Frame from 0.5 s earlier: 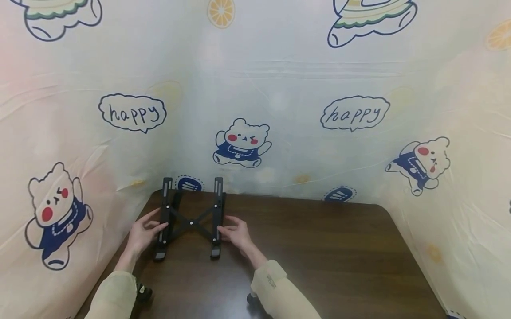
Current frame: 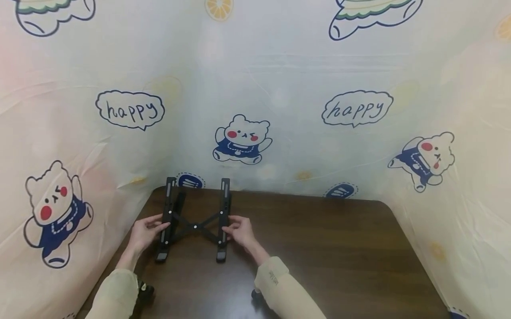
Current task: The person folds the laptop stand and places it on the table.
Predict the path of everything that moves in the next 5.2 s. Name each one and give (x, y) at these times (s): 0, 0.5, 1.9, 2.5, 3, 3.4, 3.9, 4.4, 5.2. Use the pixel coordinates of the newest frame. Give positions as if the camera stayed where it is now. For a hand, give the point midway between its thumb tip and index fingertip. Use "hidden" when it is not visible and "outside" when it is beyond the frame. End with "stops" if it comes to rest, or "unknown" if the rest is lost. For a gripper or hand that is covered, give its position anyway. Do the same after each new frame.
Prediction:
black folding laptop stand: (196, 226) (198, 225) (237, 223) (247, 223) (252, 223) (258, 220) (261, 217) (264, 216) (268, 216)
left hand: (157, 221) (161, 224) (203, 226) (214, 225) (218, 223) (226, 224) (232, 224) (239, 225) (245, 222)
right hand: (218, 223) (220, 229) (256, 229) (268, 229) (273, 230) stops

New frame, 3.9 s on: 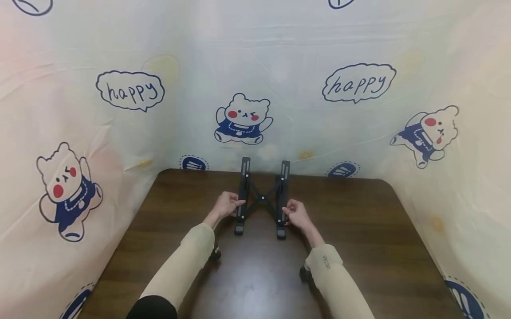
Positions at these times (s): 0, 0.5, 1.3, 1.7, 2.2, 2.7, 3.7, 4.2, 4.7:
black folding laptop stand: (263, 198) (266, 196) (270, 196) (271, 197) (275, 197) stops
left hand: (235, 205) (242, 205) (247, 203) (252, 203) (258, 203) (263, 204) (264, 208) (260, 210) (260, 211)
right hand: (277, 210) (277, 210) (277, 211) (277, 211) (277, 211) (276, 211) (279, 207) (286, 177) (278, 176)

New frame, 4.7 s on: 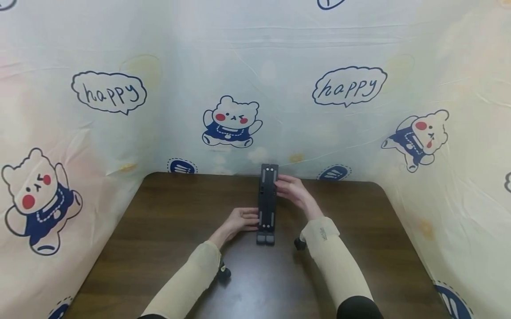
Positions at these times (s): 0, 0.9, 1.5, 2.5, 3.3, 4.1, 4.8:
left hand: (250, 215) (249, 213) (245, 209) (232, 210) (229, 215) (225, 207) (224, 196)
right hand: (269, 180) (275, 183) (275, 185) (284, 185) (289, 179) (289, 188) (286, 199)

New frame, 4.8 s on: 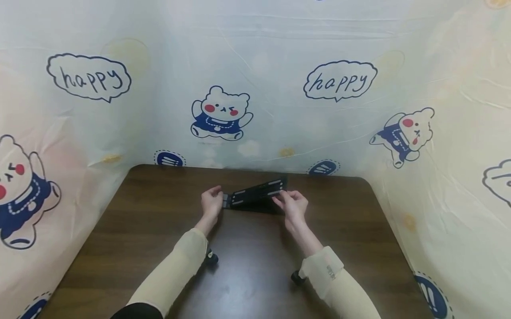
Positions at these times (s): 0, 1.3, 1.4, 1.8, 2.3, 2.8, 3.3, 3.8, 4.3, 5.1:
left hand: (213, 190) (219, 207) (218, 206) (218, 204) (222, 203) (224, 201) (226, 200) (230, 197) (233, 196) (237, 196)
right hand: (275, 193) (274, 207) (273, 209) (273, 212) (272, 214) (271, 218) (268, 224) (263, 230) (259, 232) (255, 236)

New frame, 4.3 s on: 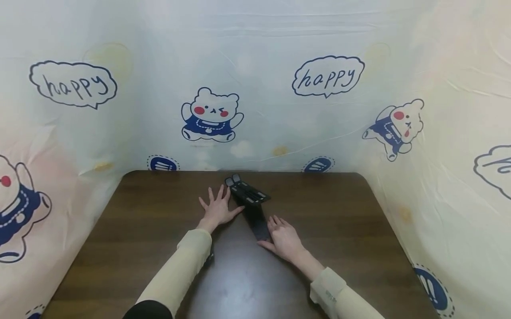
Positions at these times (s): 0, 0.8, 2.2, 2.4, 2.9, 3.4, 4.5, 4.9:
left hand: (228, 198) (232, 198) (231, 199) (235, 199) (237, 200) (236, 196) (239, 171) (238, 162)
right hand: (255, 233) (251, 237) (251, 203) (246, 202) (245, 200) (246, 195) (253, 175) (253, 165)

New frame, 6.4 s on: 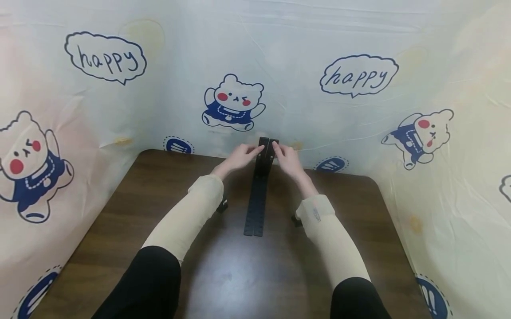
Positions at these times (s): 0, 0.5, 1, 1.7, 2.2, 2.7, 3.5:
black folding laptop stand: (259, 182) (260, 182) (260, 185) (260, 185) (260, 189) (258, 195) (258, 201)
left hand: (255, 147) (245, 157) (252, 160) (251, 162) (249, 167) (248, 178) (245, 190)
right hand: (266, 144) (269, 156) (261, 158) (263, 161) (263, 169) (261, 179) (258, 193)

